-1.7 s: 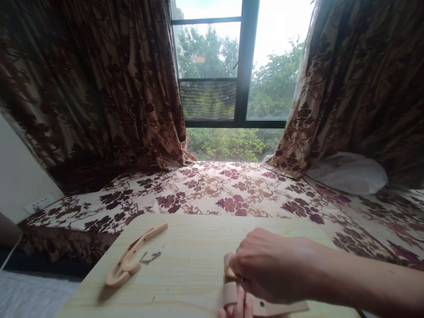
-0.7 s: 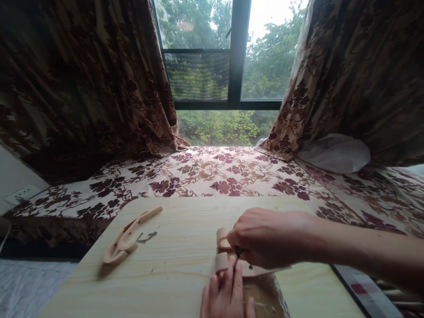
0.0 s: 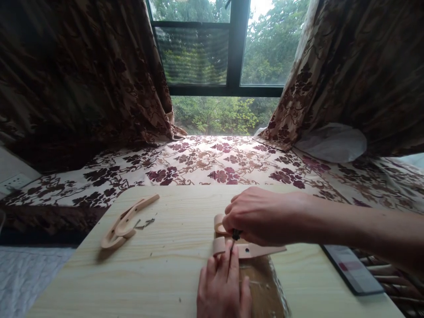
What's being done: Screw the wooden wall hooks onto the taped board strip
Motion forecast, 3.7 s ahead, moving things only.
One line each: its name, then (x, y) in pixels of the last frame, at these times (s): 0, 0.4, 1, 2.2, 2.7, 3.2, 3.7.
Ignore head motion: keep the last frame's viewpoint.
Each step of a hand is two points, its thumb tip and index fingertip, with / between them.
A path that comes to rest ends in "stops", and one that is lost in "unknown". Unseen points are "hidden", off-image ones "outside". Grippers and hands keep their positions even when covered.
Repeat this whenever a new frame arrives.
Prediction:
black-handled screwdriver: (236, 234) (238, 235) (236, 227) (244, 220) (250, 227) (250, 224) (247, 231)
right hand: (247, 230)/(241, 237) (244, 240)/(241, 242) (244, 231)/(242, 235) (244, 226)/(256, 227) (252, 232)/(257, 235) (252, 230)/(256, 234) (251, 237)/(256, 241)

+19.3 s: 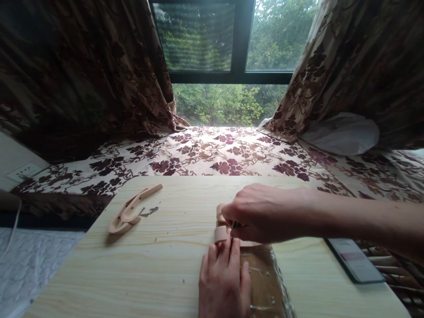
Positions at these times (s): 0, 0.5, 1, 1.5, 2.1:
black-handled screwdriver: (236, 224) (269, 216) (290, 248) (280, 247) (275, 245)
left hand: (240, 264)/(236, 239) (239, 263)/(243, 237) (237, 264)/(245, 241) (238, 265)/(244, 243) (238, 264)/(241, 242)
right hand: (236, 229)/(241, 228) (267, 224)/(264, 223) (285, 249)/(285, 249) (277, 249)/(277, 251) (271, 247)/(271, 245)

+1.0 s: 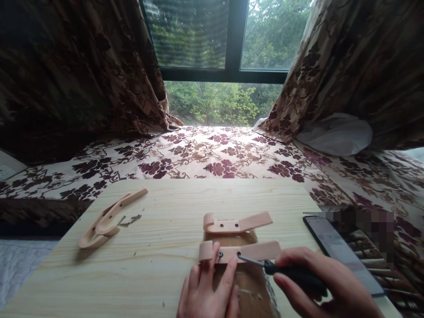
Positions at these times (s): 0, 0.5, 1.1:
black-handled screwdriver: (285, 272) (274, 271) (268, 268)
right hand: (279, 274)/(280, 274) (269, 274)/(270, 277) (263, 271)/(263, 269)

